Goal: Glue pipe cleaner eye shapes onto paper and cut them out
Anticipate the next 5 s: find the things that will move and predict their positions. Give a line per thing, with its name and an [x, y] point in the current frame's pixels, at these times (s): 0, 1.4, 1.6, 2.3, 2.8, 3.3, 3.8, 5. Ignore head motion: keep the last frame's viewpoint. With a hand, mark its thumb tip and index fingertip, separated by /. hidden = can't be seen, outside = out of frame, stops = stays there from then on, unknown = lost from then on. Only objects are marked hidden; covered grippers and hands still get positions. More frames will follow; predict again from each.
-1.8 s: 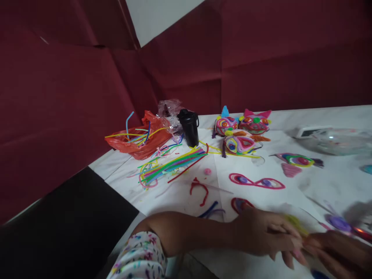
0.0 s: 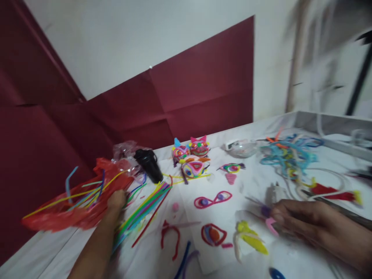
long bright pink pipe cleaner: hidden [101, 166] [153, 171] [199, 187] [202, 186] [222, 195] [263, 269] [276, 246]
large black scissors: [346, 211] [346, 211] [346, 211] [346, 211] [346, 211] [346, 211] [346, 211] outside
short light pink pipe cleaner piece: [271, 226] [278, 196] [276, 195] hidden hidden hidden hidden [282, 193]
right hand: [271, 216]/[288, 234] [284, 190]/[280, 194] [281, 188]/[275, 190] [266, 202]/[260, 207] [237, 203]/[239, 209] [227, 214]/[236, 220] [265, 235]/[260, 241] outside

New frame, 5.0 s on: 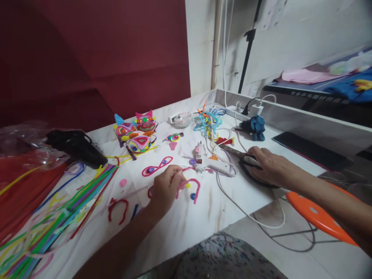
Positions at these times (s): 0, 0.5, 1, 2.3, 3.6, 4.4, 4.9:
long bright pink pipe cleaner: [191, 182] [185, 176] [181, 180] [182, 178] [185, 190] [196, 199] [198, 202]
large black scissors: [247, 160] [280, 161] [246, 200] [241, 201] [237, 208] [255, 163] [254, 164]
left hand: [183, 172]/[182, 173] [181, 167]/[178, 172] [181, 169]/[180, 173] [184, 171]/[185, 178] [188, 178]/[189, 185] [188, 182]/[188, 181] [189, 186]/[194, 183]
right hand: [254, 164]/[248, 156] [277, 168]/[278, 152] [233, 211]/[230, 193] [225, 210]/[227, 197] [222, 203]/[221, 199] [256, 161]/[251, 155] unknown

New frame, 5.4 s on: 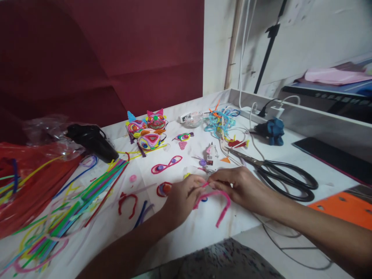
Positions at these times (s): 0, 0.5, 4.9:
long bright pink pipe cleaner: [214, 195] [213, 187] [211, 171]
large black scissors: [273, 172] [273, 172] [277, 201]
left hand: [201, 188]/[204, 186] [196, 182]/[199, 187] [209, 170]/[206, 176]
right hand: [210, 182]/[209, 191] [214, 175]/[211, 180] [272, 216]/[253, 196]

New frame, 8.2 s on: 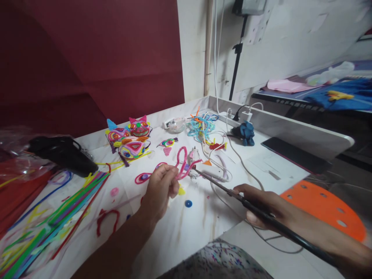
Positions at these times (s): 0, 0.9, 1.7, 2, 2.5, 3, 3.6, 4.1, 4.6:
long bright pink pipe cleaner: [184, 163] [188, 167] [189, 167] [187, 168] [188, 181] [185, 207] stops
large black scissors: [253, 207] [245, 207] [245, 209] [242, 203] [250, 193] [239, 189] [243, 168] [234, 168] [238, 179]
left hand: [180, 170]/[175, 174] [184, 173]/[179, 177] [187, 173]/[180, 179] [186, 173]/[180, 178] [179, 185]/[175, 189] [189, 176]/[190, 179] [163, 181]/[164, 180] [156, 183]/[158, 181] [147, 181]/[151, 180]
right hand: [242, 214]/[233, 202] [230, 209]/[224, 203] [225, 208]/[225, 208] [222, 199]/[225, 205] [230, 201]/[232, 196] [228, 197]/[222, 200] [239, 172]/[236, 165] [240, 169]/[236, 161] unknown

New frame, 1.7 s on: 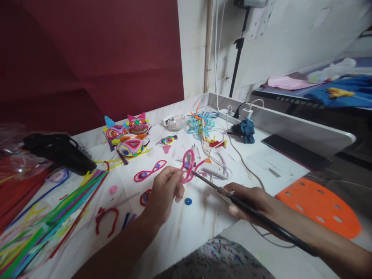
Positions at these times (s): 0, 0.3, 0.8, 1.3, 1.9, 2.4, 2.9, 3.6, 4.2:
long bright pink pipe cleaner: [189, 165] [187, 166] [188, 179] [184, 205] stops
large black scissors: [247, 208] [243, 201] [252, 192] [241, 187] [244, 166] [235, 166] [238, 177] stops
white hot glue gun: [210, 170] [210, 170] [210, 170] [210, 170] [210, 170] [210, 170] [210, 170] [208, 167] [208, 163]
left hand: [186, 171]/[180, 177] [185, 171]/[179, 176] [179, 183]/[175, 187] [189, 174]/[189, 177] [163, 179]/[163, 178] [155, 181]/[157, 179] [145, 180]/[150, 178] stops
right hand: [225, 206]/[225, 206] [222, 197]/[225, 202] [230, 199]/[232, 194] [229, 195]/[222, 198] [239, 169]/[236, 162] [240, 167]/[235, 159] unknown

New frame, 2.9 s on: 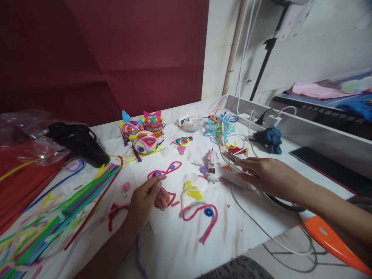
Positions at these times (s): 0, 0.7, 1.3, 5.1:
white hot glue gun: [228, 176] [229, 174] [228, 169] [197, 159]
left hand: [166, 180]/[166, 178] [163, 180]/[164, 175] [164, 182]/[164, 178] [162, 191]/[171, 186]

